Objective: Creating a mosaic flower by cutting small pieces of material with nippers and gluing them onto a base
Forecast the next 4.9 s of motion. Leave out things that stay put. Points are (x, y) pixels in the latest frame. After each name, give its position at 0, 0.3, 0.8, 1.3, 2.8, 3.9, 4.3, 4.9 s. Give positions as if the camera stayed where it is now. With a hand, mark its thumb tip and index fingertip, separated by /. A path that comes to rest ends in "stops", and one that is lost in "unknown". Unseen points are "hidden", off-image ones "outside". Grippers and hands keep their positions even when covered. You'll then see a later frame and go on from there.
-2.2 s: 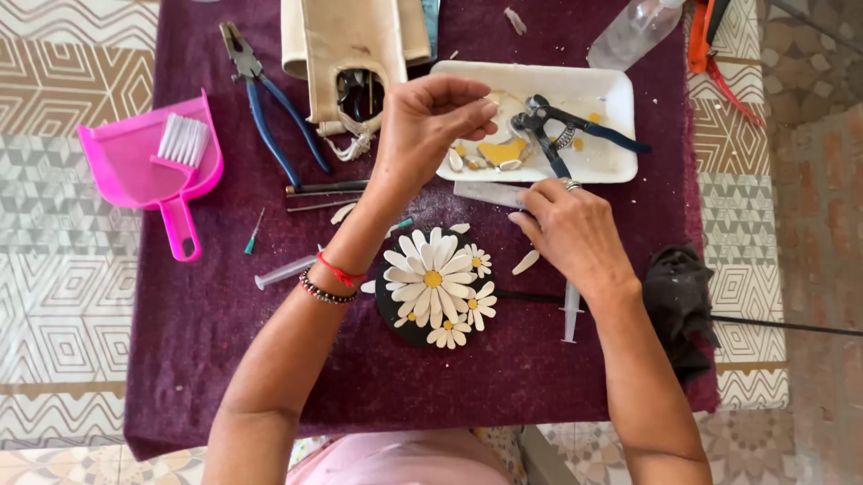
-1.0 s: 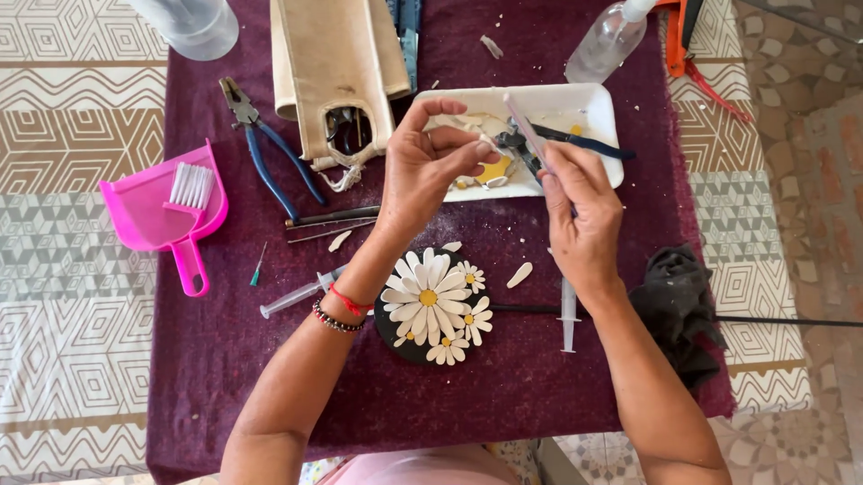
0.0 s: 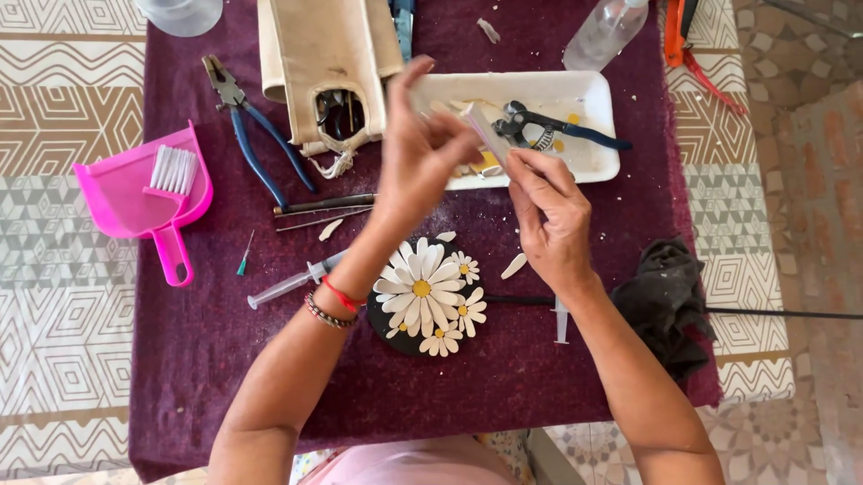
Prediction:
pink-edged nail file: (503, 154) (504, 155) (505, 154) (505, 150) (503, 153) (547, 133) (542, 137) (520, 157)
left hand: (480, 143)/(433, 66) (479, 152)/(442, 69) (483, 143)/(431, 65) (496, 173)/(463, 86) (496, 174)/(469, 92) (480, 129)/(475, 85) (489, 128)/(488, 112) (501, 150)/(498, 125)
right hand: (508, 182)/(507, 150) (509, 181)/(506, 156) (511, 182)/(508, 156) (510, 181)/(508, 151) (511, 180)/(506, 155) (556, 167)/(552, 133) (550, 165)/(547, 134) (536, 169)/(521, 145)

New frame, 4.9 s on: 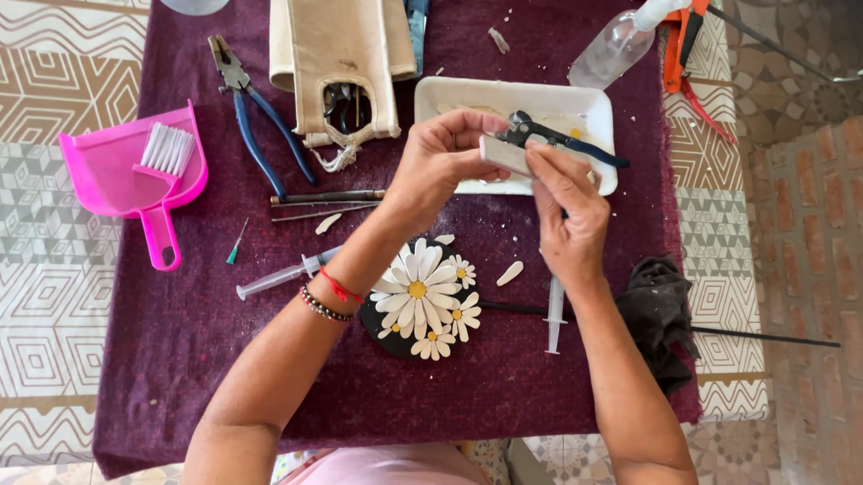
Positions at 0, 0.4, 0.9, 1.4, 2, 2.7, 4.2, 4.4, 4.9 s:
left hand: (509, 153)/(506, 128) (503, 172)/(500, 99) (508, 177)/(507, 100) (502, 189)/(510, 99) (510, 184)/(508, 94) (502, 193)/(509, 98) (514, 168)/(497, 117) (506, 152)/(485, 77) (509, 169)/(477, 66)
right hand: (540, 176)/(529, 150) (539, 178)/(524, 164) (537, 181)/(521, 169) (536, 180)/(529, 167) (540, 174)/(535, 160) (533, 183)/(532, 162) stops

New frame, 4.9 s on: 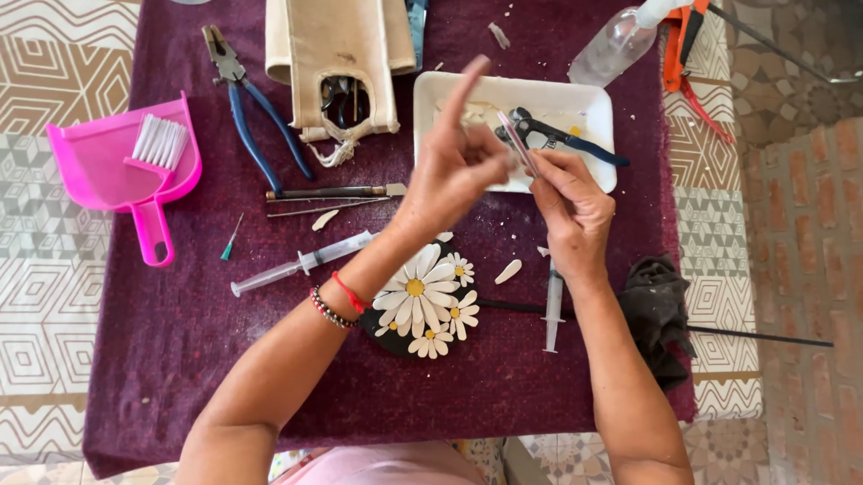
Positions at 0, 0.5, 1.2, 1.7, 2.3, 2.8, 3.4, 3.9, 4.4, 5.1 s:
pink-edged nail file: (525, 156) (522, 156) (566, 143) (531, 154) (527, 157) (523, 158) (522, 160) (524, 158) (523, 162) (572, 141)
small white tile piece: hidden hidden (511, 139) (515, 144) hidden hidden hidden hidden hidden (503, 120)
left hand: (511, 166)/(481, 61) (510, 167)/(480, 50) (511, 147)/(471, 64) (516, 153)/(495, 93) (514, 159)/(494, 108) (508, 157)/(486, 87) (509, 155)/(470, 67) (515, 177)/(494, 79) (508, 158)/(469, 54) (503, 131)/(506, 107)
right hand: (532, 179)/(530, 154) (528, 181)/(527, 156) (561, 167)/(588, 125) (539, 178)/(538, 144) (533, 179)/(531, 150) (525, 182)/(525, 152) (527, 184)/(523, 155) (528, 178)/(527, 151) (530, 181)/(527, 153) (574, 162)/(565, 139)

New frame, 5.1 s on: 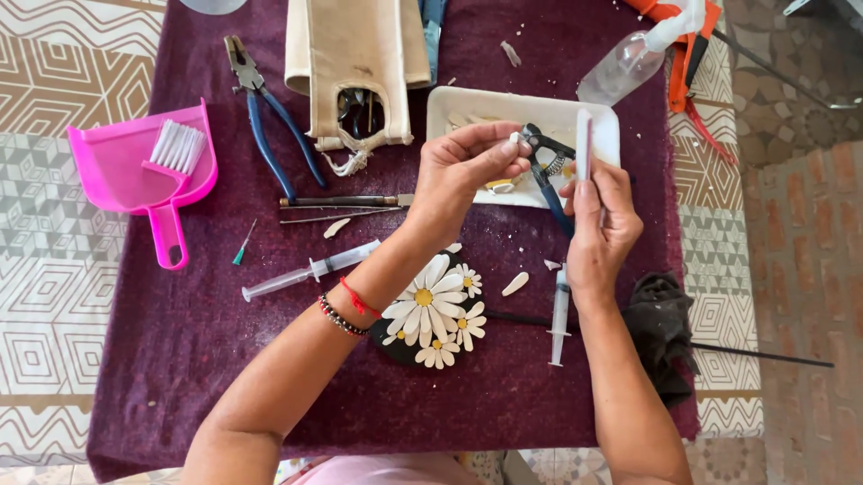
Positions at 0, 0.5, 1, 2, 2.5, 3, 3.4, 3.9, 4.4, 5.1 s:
pink-edged nail file: (583, 159) (576, 166) (559, 175) (547, 177) (543, 174) (545, 173) (596, 157) (568, 163) (559, 170) (534, 175)
small white tile piece: (515, 137) (529, 155) (534, 170) hidden hidden hidden (531, 151) (521, 151) (524, 159) hidden
left hand: (515, 148)/(518, 124) (535, 166)/(524, 121) (532, 173)/(501, 81) (532, 183)/(502, 93) (530, 183)/(510, 97) (534, 181)/(504, 98) (532, 160)/(532, 129) (523, 156)/(523, 143) (528, 163)/(525, 153) (517, 178)/(491, 134)
right hand: (584, 179)/(576, 157) (582, 178)/(580, 151) (569, 185)/(559, 169) (561, 189)/(547, 174) (552, 187)/(545, 168) (555, 187)/(548, 168) (593, 175)/(603, 148) (568, 181)/(578, 155) (559, 185)/(560, 162) (539, 193)/(537, 173)

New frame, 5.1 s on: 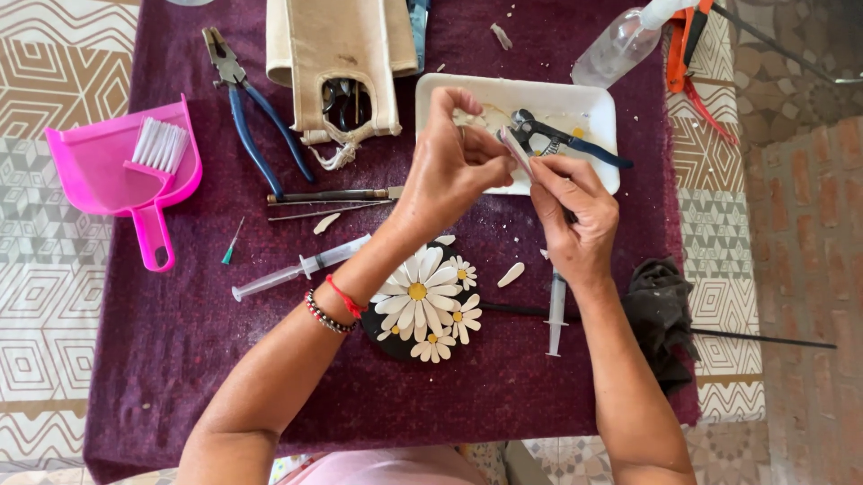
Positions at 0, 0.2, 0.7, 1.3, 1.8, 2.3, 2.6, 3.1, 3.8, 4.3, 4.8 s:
pink-edged nail file: (526, 164) (525, 169) (526, 171) (523, 169) (523, 170) (520, 168) (530, 167) (552, 161) (547, 160) (529, 164) (530, 162)
left hand: (509, 168)/(480, 122) (496, 170)/(480, 123) (499, 167)/(474, 112) (510, 179)/(490, 113) (514, 183)/(492, 112) (501, 166)/(480, 114) (496, 144)/(457, 92) (511, 145)/(475, 101) (510, 139)/(510, 123) (513, 146)/(474, 104) (514, 145)/(506, 124)
right hand: (532, 183)/(529, 162) (535, 188)/(528, 167) (536, 189)/(529, 170) (531, 186)/(526, 168) (527, 185)/(525, 166) (530, 190)/(525, 167) (541, 183)/(534, 167) (555, 179)/(551, 155) (551, 180)/(549, 156) (536, 184)/(533, 160) (538, 183)/(540, 156)

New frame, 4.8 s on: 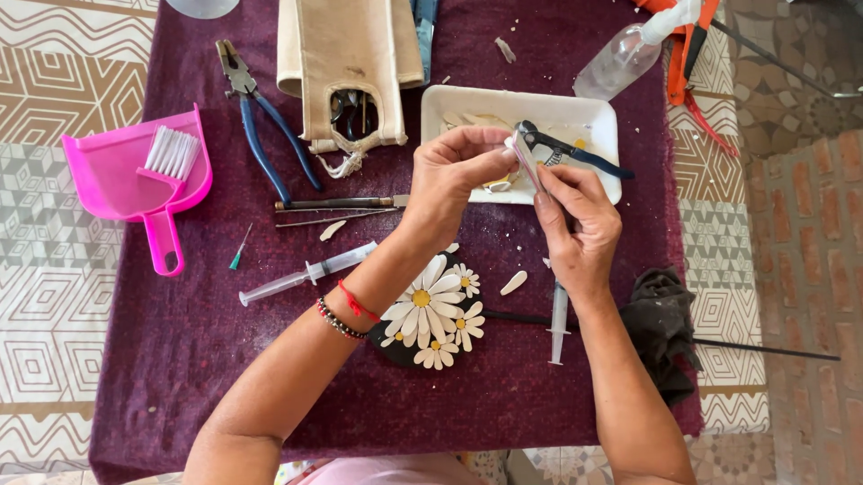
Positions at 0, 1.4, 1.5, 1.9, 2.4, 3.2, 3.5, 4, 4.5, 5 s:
pink-edged nail file: (531, 171) (528, 171) (527, 169) (530, 172) (530, 173) (539, 171) (537, 171) (527, 178) (557, 166) (548, 167)
small white tile piece: (510, 143) (514, 154) (517, 155) hidden hidden (535, 192) (535, 192) (527, 170) (518, 147) (520, 154)
left hand: (516, 155)/(508, 134) (521, 159)/(512, 147) (523, 161)/(513, 149) (533, 169)/(523, 154) (523, 166)/(520, 154) (538, 198)/(537, 179) (534, 197)/(536, 184) (520, 167)/(516, 153) (520, 155)/(515, 133) (518, 156)/(519, 138)
right hand: (539, 191)/(541, 166) (529, 192)/(532, 166) (527, 194)/(533, 167) (529, 198)/(532, 171) (531, 204)/(532, 177) (541, 198)/(544, 173) (538, 198)/(541, 173) (531, 204)/(533, 177) (552, 192)/(563, 166) (546, 195)/(557, 167)

